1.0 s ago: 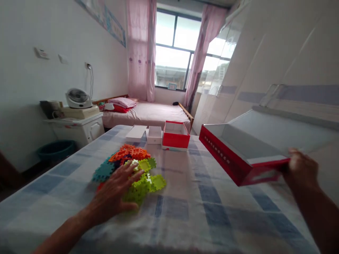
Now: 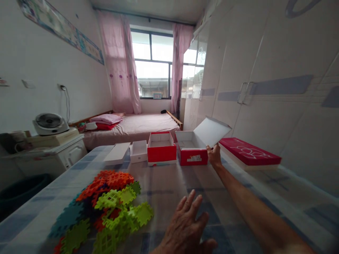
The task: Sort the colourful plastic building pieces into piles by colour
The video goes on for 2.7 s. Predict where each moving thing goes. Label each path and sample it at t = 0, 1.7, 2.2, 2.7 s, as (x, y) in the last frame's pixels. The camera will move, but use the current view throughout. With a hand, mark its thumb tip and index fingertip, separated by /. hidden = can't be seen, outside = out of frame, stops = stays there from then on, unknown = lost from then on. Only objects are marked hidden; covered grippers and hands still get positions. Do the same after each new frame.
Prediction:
flat red box lid: (248, 151) hidden outside (336, 209)
left hand: (217, 246)/(209, 216) (199, 228)/(201, 220) (201, 228)/(204, 222) (199, 226)/(203, 220)

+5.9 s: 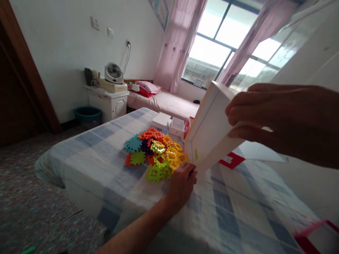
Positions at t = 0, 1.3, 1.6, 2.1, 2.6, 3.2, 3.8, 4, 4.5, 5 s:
flat red box lid: (320, 238) (320, 238) (320, 238) (320, 238) outside outside outside outside (292, 178) (279, 177)
shallow beige box tray: (212, 131) outside outside (323, 185) outside stops
left hand: (193, 173)/(197, 176) (224, 201)/(231, 206) (218, 197)/(224, 203) (217, 194)/(222, 200) (216, 196)/(221, 200) (215, 194)/(220, 197) stops

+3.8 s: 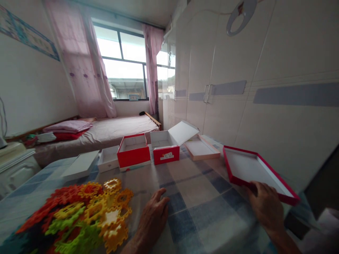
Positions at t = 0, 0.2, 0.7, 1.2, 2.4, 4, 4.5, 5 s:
flat red box lid: (255, 172) (237, 154) (205, 141) (201, 144) stops
heap of colourful plastic pieces: (77, 215) (77, 215) (77, 215) (77, 215) (85, 223) (109, 215) (112, 219) (119, 216)
left hand: (163, 205)/(171, 203) (163, 205)/(170, 203) (162, 205)/(170, 205) (163, 205)/(170, 205) (30, 224)/(25, 213) (100, 180)/(96, 174) (121, 181)/(126, 178) (117, 173)/(111, 174)
right hand: (245, 185)/(248, 183) (233, 173)/(235, 170) (202, 151)/(203, 151) (201, 156)/(201, 146) (152, 187)/(149, 177) (155, 187)/(149, 179) stops

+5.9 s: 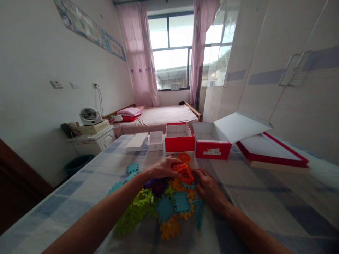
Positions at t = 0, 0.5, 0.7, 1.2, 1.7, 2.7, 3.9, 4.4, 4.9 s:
heap of colourful plastic pieces: (162, 194) (166, 194) (167, 194) (164, 196) (163, 199) (174, 196) (179, 200) (180, 198) (180, 195)
left hand: (181, 176)/(184, 164) (186, 163)/(186, 159) (188, 166)/(190, 161) (151, 176)/(151, 164) (139, 215)/(126, 180) (189, 192)/(201, 179) (182, 176)/(180, 162) outside/(221, 206) (176, 210)/(176, 184)
right hand: (199, 183)/(191, 172) (204, 183)/(195, 166) (204, 181)/(197, 164) (200, 181)/(194, 174) (198, 183)/(192, 168) (209, 170)/(202, 163) (198, 175)/(195, 162) (217, 162)/(211, 155) (203, 173)/(199, 163)

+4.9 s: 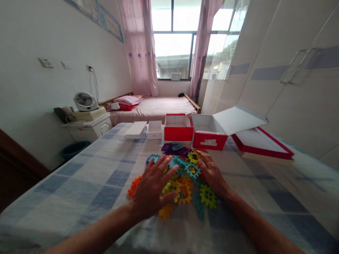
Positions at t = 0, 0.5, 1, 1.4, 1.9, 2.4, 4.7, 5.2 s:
left hand: (173, 189)/(175, 168) (168, 179)/(160, 161) (206, 190)/(207, 171) (173, 233)/(189, 198) (171, 147)/(170, 144) (185, 150)/(183, 146) (106, 160)/(101, 154) (158, 212)/(163, 173)
right hand: (200, 160)/(196, 151) (195, 162)/(192, 152) (208, 154)/(204, 148) (202, 197)/(198, 167) (201, 161)/(203, 151) (204, 158)/(203, 150) unknown

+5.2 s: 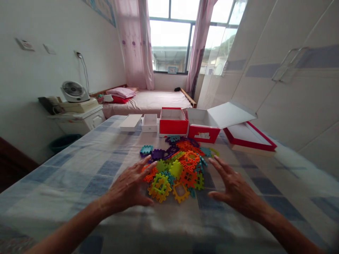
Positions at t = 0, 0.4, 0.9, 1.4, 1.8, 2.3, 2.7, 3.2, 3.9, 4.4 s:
left hand: (150, 198)/(157, 163) (162, 185)/(161, 152) (180, 170)/(182, 150) (173, 148)/(174, 141) (176, 139)/(174, 138) (196, 170)/(198, 156) (180, 194)/(192, 169) (217, 193)/(218, 185) (168, 142)/(169, 141) (166, 143)/(166, 144)
right hand: (211, 191)/(210, 160) (193, 185)/(199, 155) (187, 186)/(193, 159) (209, 159)/(215, 149) (196, 154)/(201, 147) (198, 158)/(202, 148) (204, 193)/(203, 161) (196, 141)/(196, 139) (188, 140)/(188, 137) (196, 143)/(192, 141)

